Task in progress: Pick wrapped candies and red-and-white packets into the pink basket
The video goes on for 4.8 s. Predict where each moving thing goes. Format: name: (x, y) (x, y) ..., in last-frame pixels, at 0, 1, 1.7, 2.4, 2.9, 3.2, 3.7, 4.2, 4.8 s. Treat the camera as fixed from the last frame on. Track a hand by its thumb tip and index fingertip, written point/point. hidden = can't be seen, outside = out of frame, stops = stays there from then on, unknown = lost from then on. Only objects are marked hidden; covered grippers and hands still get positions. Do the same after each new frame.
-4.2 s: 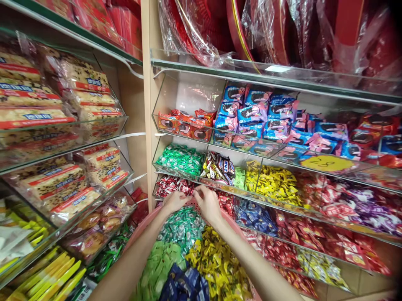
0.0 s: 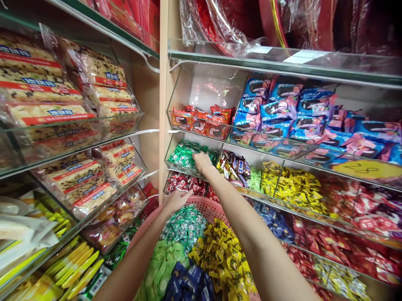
green-and-white wrapped candy: hidden (195, 150) (198, 221) (196, 225) hidden hidden hidden hidden hidden
right hand: (198, 159)/(194, 159) (196, 156)/(194, 148) (196, 225)/(200, 220) (197, 225)/(197, 217) (199, 201)/(198, 196) (199, 161)/(196, 159) (202, 159)/(199, 160) (203, 159)/(200, 160) (204, 189)/(204, 191)

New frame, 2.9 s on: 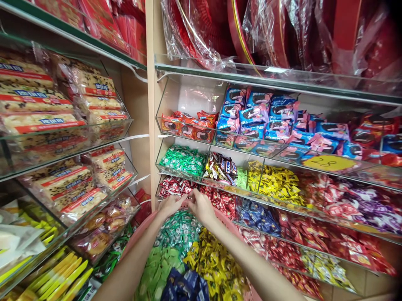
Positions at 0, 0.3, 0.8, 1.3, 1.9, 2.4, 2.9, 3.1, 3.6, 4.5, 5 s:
green-and-white wrapped candy: hidden hidden hidden hidden (191, 195) (195, 221) (188, 219) (182, 220) (181, 221) hidden hidden
right hand: (190, 202)/(189, 197) (189, 164)/(186, 162) (193, 162)/(190, 163) (193, 161)/(190, 163) (194, 190)/(194, 192) (196, 219)/(197, 222) (191, 224)/(186, 222) (185, 224)/(180, 222) (184, 224)/(180, 222) (189, 163)/(186, 163) (193, 168)/(190, 165)

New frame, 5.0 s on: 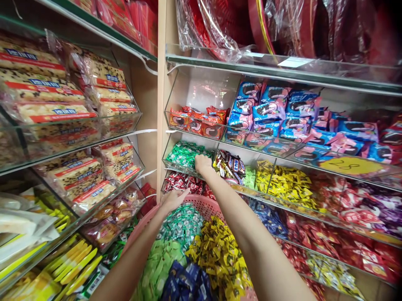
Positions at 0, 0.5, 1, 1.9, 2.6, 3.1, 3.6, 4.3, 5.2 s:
green-and-white wrapped candy: hidden (194, 169) (194, 218) (193, 216) hidden hidden hidden hidden hidden
green-and-white wrapped candy: hidden hidden hidden hidden hidden hidden (189, 152) (198, 207) (192, 215)
right hand: (199, 164)/(196, 161) (199, 174)/(196, 168) (197, 225)/(194, 221) (196, 222)/(195, 216) (198, 165)/(195, 162) (199, 166)/(196, 162) (192, 159)/(189, 152) (200, 206)/(202, 206) (190, 214)/(193, 212)

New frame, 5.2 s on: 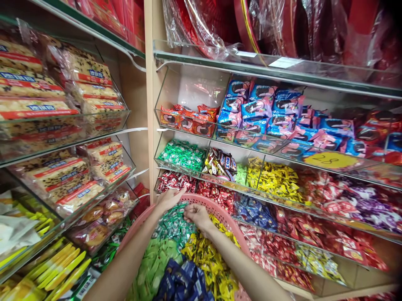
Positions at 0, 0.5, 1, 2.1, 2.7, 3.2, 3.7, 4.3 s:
pink plastic basket: (182, 260) (183, 257) (183, 256) (174, 248) (175, 248) (176, 252) (177, 253) (181, 251)
green-and-white wrapped candy: hidden hidden hidden hidden (179, 180) (192, 205) (190, 205) hidden
left hand: (184, 190)/(178, 201) (185, 189)/(178, 200) (184, 189)/(178, 200) (174, 187)/(169, 198) (176, 185)/(173, 194) (177, 187)/(173, 197) (178, 188)/(175, 197) (180, 188)/(176, 198)
right hand: (183, 213)/(186, 211) (183, 212)/(184, 210) (185, 210)/(184, 209) (189, 157)/(189, 159) (179, 184)/(178, 177) (195, 209)/(193, 205) (195, 209)/(190, 203) (188, 161)/(186, 161)

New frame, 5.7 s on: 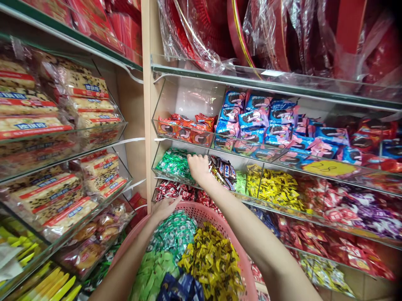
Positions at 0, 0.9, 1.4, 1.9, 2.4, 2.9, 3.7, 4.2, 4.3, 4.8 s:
pink plastic basket: (180, 268) (181, 274) (182, 274) (182, 274) (180, 273) (182, 274) (177, 272) (181, 274) stops
green-and-white wrapped candy: (188, 157) (201, 221) (197, 220) (195, 221) hidden hidden hidden hidden hidden hidden
green-and-white wrapped candy: hidden hidden hidden hidden hidden hidden (182, 200) (202, 223) (200, 224) (199, 221)
right hand: (193, 161)/(190, 160) (207, 221)/(200, 217) (201, 220)/(195, 222) (199, 222)/(192, 218) (194, 216)/(192, 216) (191, 167)/(189, 169) (188, 191)/(187, 194) (204, 221)/(206, 219) (204, 223)/(205, 223) (204, 220)/(201, 220)

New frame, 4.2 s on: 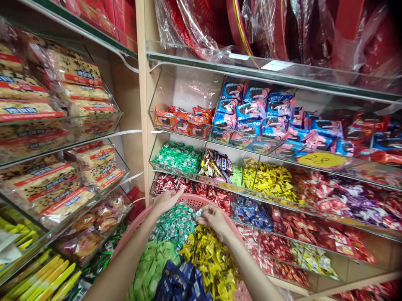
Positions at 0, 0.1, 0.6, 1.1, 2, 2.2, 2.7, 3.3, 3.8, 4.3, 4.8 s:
green-and-white wrapped candy: (199, 213) (197, 215) (196, 212) (194, 215) (190, 215) hidden hidden hidden hidden hidden hidden
green-and-white wrapped candy: hidden hidden hidden hidden hidden hidden hidden hidden hidden (182, 174) (196, 210)
left hand: (181, 191)/(176, 200) (182, 192)/(176, 201) (182, 191)/(177, 200) (181, 192)/(176, 201) (178, 192)/(174, 202) (177, 192)/(173, 202) (175, 192)/(171, 202) (172, 190)/(168, 201) (174, 190)/(170, 200) (177, 192)/(173, 199) (180, 192)/(176, 201)
right hand: (201, 212)/(203, 210) (200, 213)/(202, 214) (201, 211)/(198, 211) (197, 214)/(195, 215) (191, 211)/(193, 210) (193, 203)/(194, 203) (186, 159)/(184, 160) (186, 162)/(184, 162) (187, 155)/(186, 158) (189, 171)/(189, 177) (199, 205)/(200, 204)

